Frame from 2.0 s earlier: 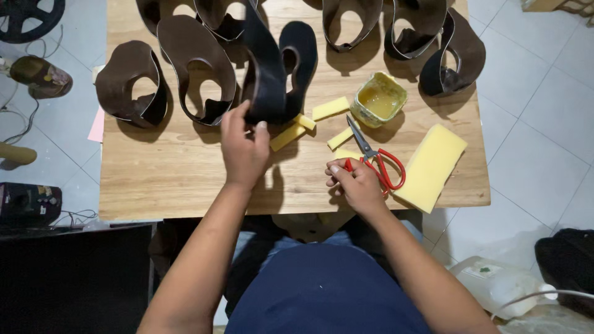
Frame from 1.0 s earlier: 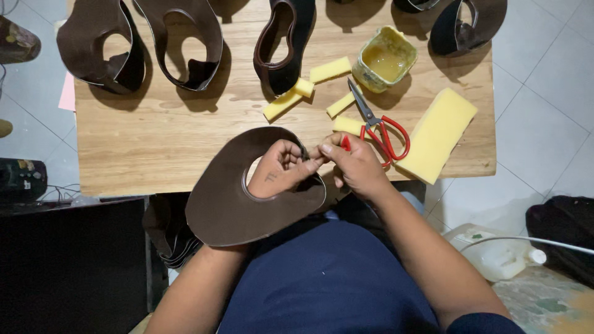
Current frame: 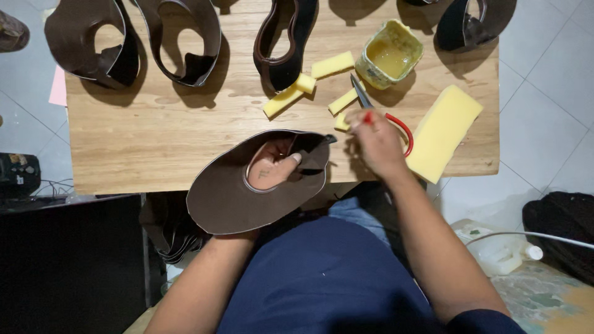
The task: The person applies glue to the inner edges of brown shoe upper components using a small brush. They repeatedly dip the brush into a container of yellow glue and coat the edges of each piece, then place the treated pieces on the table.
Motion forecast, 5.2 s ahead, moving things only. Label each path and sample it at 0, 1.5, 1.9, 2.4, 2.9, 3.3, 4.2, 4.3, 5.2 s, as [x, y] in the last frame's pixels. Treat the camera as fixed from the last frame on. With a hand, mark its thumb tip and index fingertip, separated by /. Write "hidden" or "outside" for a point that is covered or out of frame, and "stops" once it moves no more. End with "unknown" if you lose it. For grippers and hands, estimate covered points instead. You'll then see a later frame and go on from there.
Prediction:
brown and black shoe upper: [258, 184] [256, 160] [257, 168] [256, 162] [258, 154] [259, 158] [263, 161] [269, 165] [261, 161]
small red-handled glue brush: [364, 122] [326, 145] [322, 146] [322, 144] [406, 66] [432, 38] [325, 153] [327, 143] [323, 159]
left hand: [297, 159]/[298, 149] [279, 149]/[289, 131] [281, 156]/[286, 138] [283, 152]/[294, 136] [293, 169]/[292, 152] [287, 164]/[294, 142] [292, 158]/[296, 136] [297, 166]/[296, 138] [286, 162]/[294, 137]
right hand: [356, 125]/[352, 128] [330, 148]/[328, 143] [319, 148]/[320, 143] [322, 146]/[321, 141] [412, 72]/[411, 67] [432, 49]/[436, 45] [325, 148]/[326, 147] [326, 138]/[325, 140] [324, 159]/[325, 156]

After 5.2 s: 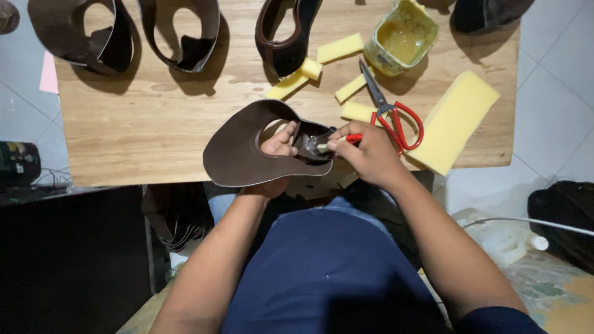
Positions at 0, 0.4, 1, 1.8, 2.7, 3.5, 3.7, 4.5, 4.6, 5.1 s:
brown and black shoe upper: [265, 147] [264, 147] [262, 143] [261, 140] [266, 148] [259, 141] [259, 144] [260, 152] [260, 154] [262, 159]
small red-handled glue brush: [334, 144] [330, 140] [423, 40] [328, 130] [323, 137] [328, 145] [329, 149] [341, 146] [337, 148] [333, 162]
left hand: [293, 147]/[301, 120] [291, 142]/[300, 122] [286, 147]/[295, 120] [287, 144]/[300, 121] [298, 150]/[309, 124] [289, 137]/[293, 138] [290, 139]/[293, 139] [290, 142]/[296, 143] [288, 145]/[296, 144] [287, 146]/[290, 140]
right hand: [335, 143]/[336, 140] [331, 144]/[328, 138] [421, 48]/[430, 40] [330, 131]/[328, 126] [325, 144]/[325, 135] [328, 151]/[328, 144] [330, 156]/[330, 150] [343, 144]/[344, 141] [333, 152]/[335, 148] [331, 162]/[330, 162]

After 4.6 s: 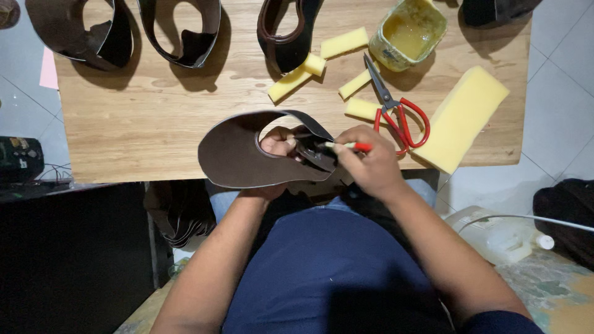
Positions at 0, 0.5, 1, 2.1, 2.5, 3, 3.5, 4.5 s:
brown and black shoe upper: [264, 151] [265, 156] [268, 153] [273, 155] [268, 152] [265, 150] [267, 146] [264, 123]
small red-handled glue brush: [343, 146] [338, 160] [344, 145] [354, 145] [334, 147] [331, 146] [330, 140] [332, 128]
right hand: [339, 149]/[341, 146] [337, 160]/[335, 160] [343, 150]/[341, 144] [357, 141]/[352, 140] [346, 142]/[336, 140] [334, 144]/[326, 140] [333, 140]/[326, 135] [340, 130]/[333, 122]

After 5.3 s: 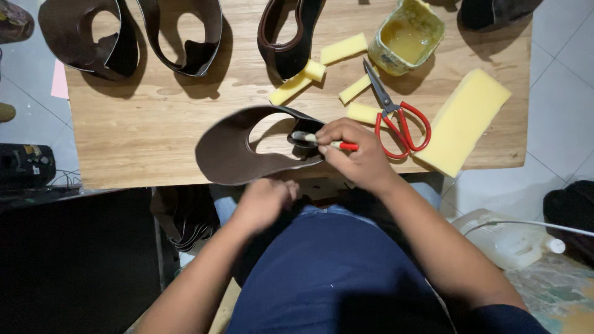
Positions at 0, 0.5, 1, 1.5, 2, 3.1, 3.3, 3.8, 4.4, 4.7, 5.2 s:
brown and black shoe upper: [260, 146] [279, 177] [298, 145] [284, 167] [275, 170] [297, 167] [298, 161] [289, 161] [292, 179] [292, 177] [303, 180]
small red-handled glue brush: [325, 141] [326, 166] [312, 134] [295, 167] [312, 176] [441, 31] [423, 40] [336, 148] [285, 180] [306, 171] [300, 179]
left hand: [294, 185]/[296, 200] [311, 151]/[309, 115] [270, 114]/[270, 81] [257, 133]/[258, 121] [238, 144]/[247, 128] [236, 162]/[245, 147] [236, 170]/[246, 145] [228, 178]/[236, 132] [234, 189]/[239, 141] [233, 186]/[245, 146] [248, 189]/[254, 151]
right hand: [325, 150]/[324, 143] [324, 173]/[318, 167] [316, 151]/[312, 141] [302, 178]/[295, 173] [319, 188]/[316, 180] [441, 33]/[449, 21] [424, 36]/[430, 22] [353, 144]/[354, 130] [294, 178]/[292, 170] [315, 169]/[316, 163] [313, 169]/[308, 167]

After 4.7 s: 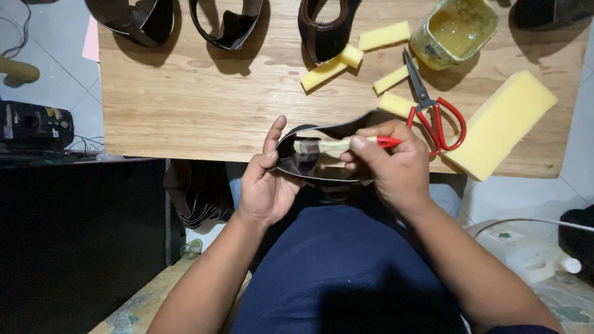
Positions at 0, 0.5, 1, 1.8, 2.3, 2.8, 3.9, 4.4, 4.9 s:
brown and black shoe upper: [329, 150] [340, 154] [345, 157] [356, 155] [347, 146] [346, 154] [348, 150] [335, 160] [329, 161]
small red-handled glue brush: [345, 145] [338, 153] [348, 142] [471, 29] [371, 122] [331, 156] [335, 141] [348, 145] [405, 125]
left hand: [274, 153]/[285, 117] [288, 157]/[293, 123] [314, 157]/[317, 131] [288, 142]/[313, 124] [288, 135]/[307, 114] [306, 143]/[308, 125] [296, 136]/[311, 115] [287, 130]/[311, 118] [272, 112]/[297, 112]
right hand: [356, 143]/[356, 138] [353, 144]/[347, 143] [365, 135]/[355, 130] [469, 28]/[480, 20] [385, 115]/[378, 113] [326, 157]/[327, 145] [339, 150]/[340, 141] [356, 154]/[359, 145] [418, 132]/[418, 120]

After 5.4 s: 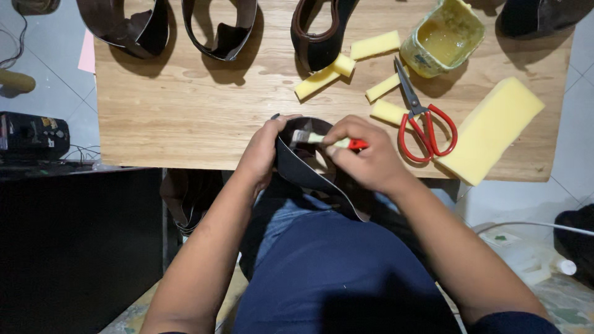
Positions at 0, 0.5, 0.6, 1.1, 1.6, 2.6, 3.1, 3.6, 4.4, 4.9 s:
brown and black shoe upper: [317, 165] [322, 169] [322, 170] [323, 168] [321, 169] [339, 122] [334, 120] [342, 117] [339, 116] [336, 115]
small red-handled glue brush: [329, 140] [345, 138] [343, 145] [339, 135] [341, 143] [516, 18] [438, 90] [315, 153] [332, 140] [318, 139]
left hand: [282, 120]/[307, 121] [282, 124]/[308, 123] [282, 125]/[307, 123] [290, 118]/[314, 122] [285, 120]/[309, 123] [282, 155]/[289, 118] [290, 161]/[292, 121] [305, 170]/[295, 118] [297, 159]/[287, 118] [296, 159]/[294, 122]
right hand: [334, 153]/[331, 145] [347, 143]/[346, 136] [347, 154]/[348, 149] [344, 151]/[340, 138] [354, 156]/[346, 149] [501, 34]/[510, 21] [459, 82]/[457, 81] [314, 157]/[313, 147] [338, 143]/[333, 137] [324, 148]/[319, 135]

